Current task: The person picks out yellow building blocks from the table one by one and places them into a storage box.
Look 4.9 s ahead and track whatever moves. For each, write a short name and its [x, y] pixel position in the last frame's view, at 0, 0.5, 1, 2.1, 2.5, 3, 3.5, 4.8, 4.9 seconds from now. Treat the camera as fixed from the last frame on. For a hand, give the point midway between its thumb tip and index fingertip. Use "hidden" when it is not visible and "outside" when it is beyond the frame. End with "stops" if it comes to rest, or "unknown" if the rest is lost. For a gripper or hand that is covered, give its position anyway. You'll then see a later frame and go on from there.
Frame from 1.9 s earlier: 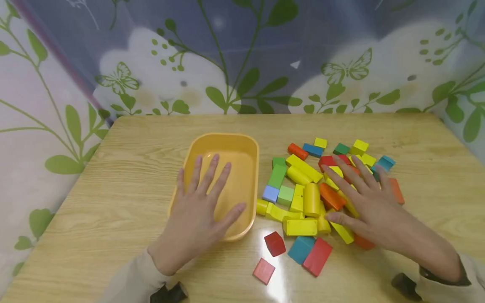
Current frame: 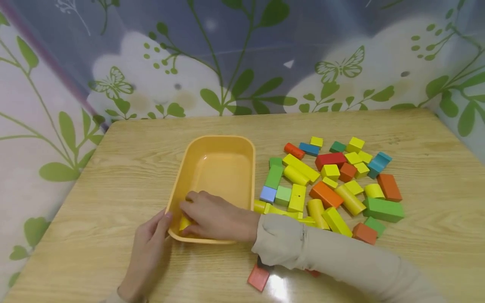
yellow rectangular block with a hole: [298, 199] [298, 199] [296, 199] [273, 176] [217, 217] [204, 226] stops
right hand: [190, 223] [209, 210] [290, 200] [269, 180] [219, 215] [204, 229] [203, 229] [301, 224] [300, 225]

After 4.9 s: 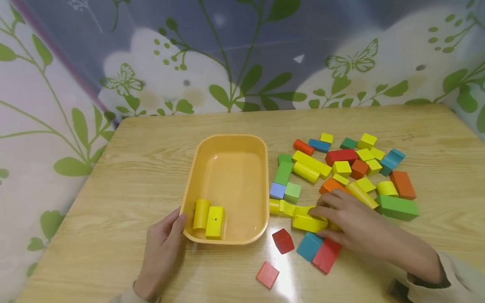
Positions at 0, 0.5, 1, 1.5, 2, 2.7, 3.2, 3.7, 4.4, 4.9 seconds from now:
yellow arch block: [309, 223] [296, 207] [234, 220] [228, 232] [239, 236] stops
flat yellow rectangular block: [348, 222] [348, 222] [348, 222] [348, 222] [348, 222] [348, 223] [289, 195] [259, 222] [260, 218] [260, 218]
right hand: [309, 222] [294, 205] [238, 216] [236, 236] [275, 204] [338, 223] [283, 208] [255, 215] [274, 186] [309, 165]

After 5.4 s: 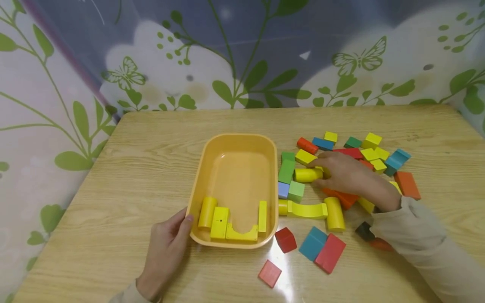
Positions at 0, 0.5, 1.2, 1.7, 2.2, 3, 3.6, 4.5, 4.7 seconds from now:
long yellow bar block: [309, 159] [310, 161] [309, 163] [308, 166] [307, 167] [297, 150] [233, 195] [237, 201] [237, 201]
right hand: [307, 175] [305, 179] [307, 179] [305, 182] [308, 184] [294, 170] [245, 202] [246, 188] [248, 198]

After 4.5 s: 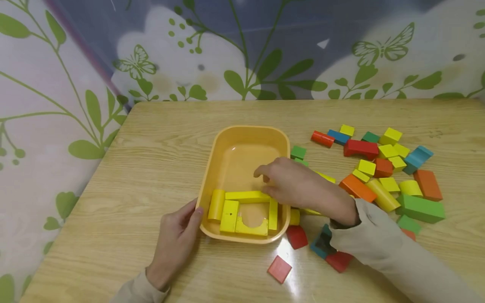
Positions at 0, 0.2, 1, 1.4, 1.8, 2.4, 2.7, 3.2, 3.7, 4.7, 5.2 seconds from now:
yellow cylinder block: [383, 195] [383, 195] [383, 195] [383, 195] [383, 195] [383, 195] [383, 195] [383, 195] [385, 200] [339, 182] [250, 205]
right hand: [257, 183] [259, 193] [256, 200] [255, 197] [252, 197] [277, 173] [336, 167] [367, 177] [349, 193] [317, 181] [241, 202]

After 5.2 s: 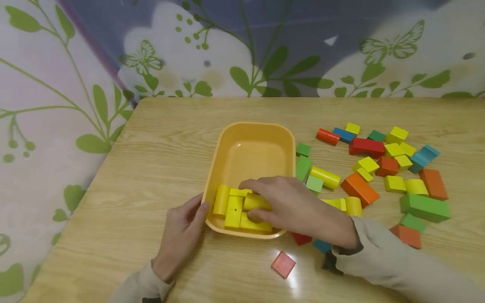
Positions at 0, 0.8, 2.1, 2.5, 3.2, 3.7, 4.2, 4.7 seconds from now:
small yellow half-round block: [395, 183] [395, 183] [395, 183] [395, 183] [383, 179] [261, 204] [254, 215] [254, 216]
right hand: [246, 198] [246, 198] [259, 183] [370, 150] [370, 183] [260, 203] [257, 208] [255, 212]

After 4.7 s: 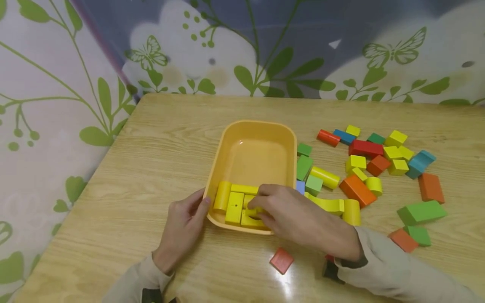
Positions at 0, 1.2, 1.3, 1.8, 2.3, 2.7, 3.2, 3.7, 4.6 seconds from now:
small yellow half-round block: [359, 174] [359, 174] [359, 174] [359, 174] [359, 174] [359, 174] [362, 170] [270, 180] [232, 163]
right hand: [255, 209] [257, 209] [257, 210] [255, 209] [325, 149] [361, 173] [354, 173] [271, 182] [229, 172]

